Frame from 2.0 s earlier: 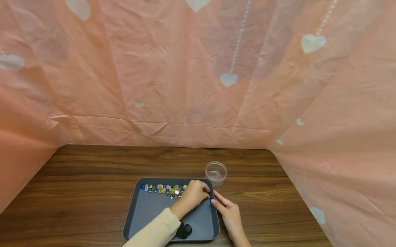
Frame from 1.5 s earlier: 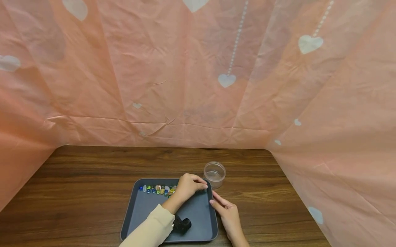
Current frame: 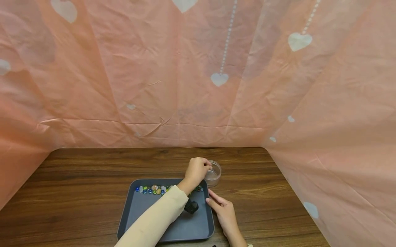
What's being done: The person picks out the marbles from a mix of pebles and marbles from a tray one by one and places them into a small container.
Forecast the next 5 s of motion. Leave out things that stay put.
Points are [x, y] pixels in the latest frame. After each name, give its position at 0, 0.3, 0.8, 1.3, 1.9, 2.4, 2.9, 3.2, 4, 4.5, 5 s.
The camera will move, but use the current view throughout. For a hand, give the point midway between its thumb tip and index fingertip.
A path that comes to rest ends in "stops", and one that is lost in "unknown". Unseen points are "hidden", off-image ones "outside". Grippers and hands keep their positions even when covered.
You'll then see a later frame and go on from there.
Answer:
dark glass marble: hidden hidden hidden hidden [185, 192] [185, 192] [185, 192] [187, 192] [189, 189] [194, 173] [207, 168]
left hand: [215, 167] [216, 169] [217, 168] [212, 168] [197, 176] [191, 183] [191, 190] [192, 193] [194, 188] [196, 171] [210, 166]

